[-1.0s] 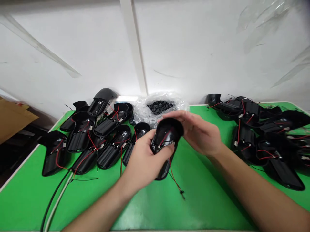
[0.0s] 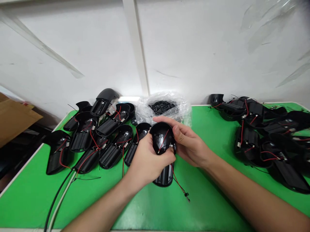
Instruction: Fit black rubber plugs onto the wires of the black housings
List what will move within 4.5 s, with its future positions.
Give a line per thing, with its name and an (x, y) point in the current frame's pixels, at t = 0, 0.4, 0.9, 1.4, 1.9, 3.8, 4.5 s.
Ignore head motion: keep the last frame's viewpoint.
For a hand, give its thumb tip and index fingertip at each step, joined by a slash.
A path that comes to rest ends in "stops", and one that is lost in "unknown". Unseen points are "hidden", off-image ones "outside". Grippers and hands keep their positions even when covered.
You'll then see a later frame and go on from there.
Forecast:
black housing with red wire: (163, 153) (165, 152) (164, 154) (166, 152) (152, 139) (114, 117) (114, 117)
black housing with red wire: (223, 102) (223, 102) (223, 102) (223, 102) (223, 102) (240, 72) (165, 118)
left hand: (175, 147)/(165, 144) (174, 145)/(168, 140) (174, 150)/(167, 146) (174, 146)/(169, 141) (141, 122)/(158, 125) (220, 79)/(239, 72) (150, 145)/(165, 127)
right hand: (172, 126)/(155, 121) (173, 123)/(157, 118) (171, 128)/(155, 123) (174, 122)/(158, 115) (177, 117)/(168, 110) (159, 141)/(154, 139) (172, 117)/(170, 107)

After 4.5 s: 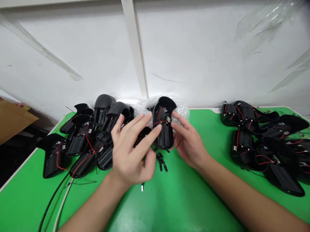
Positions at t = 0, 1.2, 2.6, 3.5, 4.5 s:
black housing with red wire: (164, 122) (140, 140) (148, 141) stops
left hand: (149, 149)/(163, 132) (152, 133)/(140, 133) (158, 134)/(149, 131) (159, 134)/(150, 123) (159, 134)/(150, 122)
right hand: (171, 122)/(169, 112) (171, 145)/(168, 147) (159, 139)/(161, 131) (160, 138)/(161, 133) (161, 139)/(162, 130)

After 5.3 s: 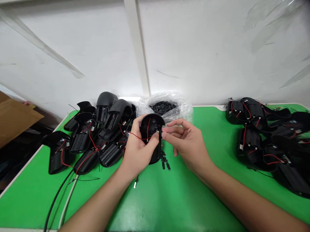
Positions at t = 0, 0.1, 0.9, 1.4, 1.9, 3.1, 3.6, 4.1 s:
black housing with red wire: (152, 137) (152, 137) (149, 136) (151, 137) (152, 138) (151, 139) (149, 141) (154, 149)
left hand: (161, 131)/(152, 118) (160, 131)/(151, 117) (160, 129)/(150, 119) (162, 130)/(151, 121) (161, 131)/(152, 120) (161, 132)/(152, 119) (159, 131)/(152, 127) (165, 140)/(160, 122)
right hand: (161, 138)/(168, 127) (161, 138)/(167, 124) (162, 138)/(162, 123) (161, 136)/(166, 122) (160, 137)/(167, 127) (161, 139)/(166, 132) (160, 138)/(162, 121) (163, 146)/(160, 114)

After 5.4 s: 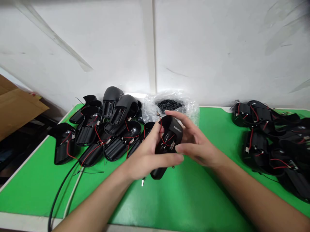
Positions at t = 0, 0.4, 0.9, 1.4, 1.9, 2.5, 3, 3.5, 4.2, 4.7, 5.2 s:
black housing with red wire: (167, 144) (177, 143) (205, 157) (203, 157) (184, 139) (181, 141) (172, 138) (112, 88) (115, 94) (116, 99) (116, 99)
black housing with red wire: (255, 149) (255, 149) (255, 149) (255, 149) (255, 149) (255, 149) (255, 149) (255, 149) (255, 149) (259, 142) (191, 129)
left hand: (188, 156)/(179, 126) (191, 151)/(178, 125) (188, 174)/(204, 147) (196, 173)/(209, 151) (187, 137)/(179, 119) (188, 139)/(176, 123) (185, 124)/(174, 122) (127, 89)/(112, 74) (161, 118)/(168, 88) (260, 162)/(254, 167) (175, 138)/(162, 139)
right hand: (174, 153)/(167, 113) (205, 116)/(192, 105) (207, 111)/(198, 110) (202, 110)/(196, 108) (196, 110)/(181, 109) (194, 116)/(175, 115) (194, 111)/(179, 110) (186, 115)/(177, 119) (168, 136)/(161, 130) (170, 134)/(163, 131) unknown

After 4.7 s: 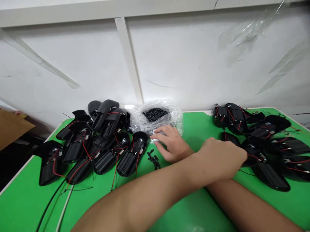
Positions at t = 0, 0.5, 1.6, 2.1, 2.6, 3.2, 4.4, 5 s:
black housing with red wire: (232, 142) (163, 139) (125, 135) (126, 137) (138, 136) (143, 137) stops
small black rubber plug: hidden hidden (150, 152) (151, 151) (152, 136) (152, 137) stops
left hand: (235, 160)/(231, 164) (146, 148)/(143, 149) (131, 119)/(131, 124) (131, 121)/(130, 129) (148, 131)/(141, 128) (150, 132)/(146, 125) (152, 134)/(148, 126) (152, 134)/(149, 127)

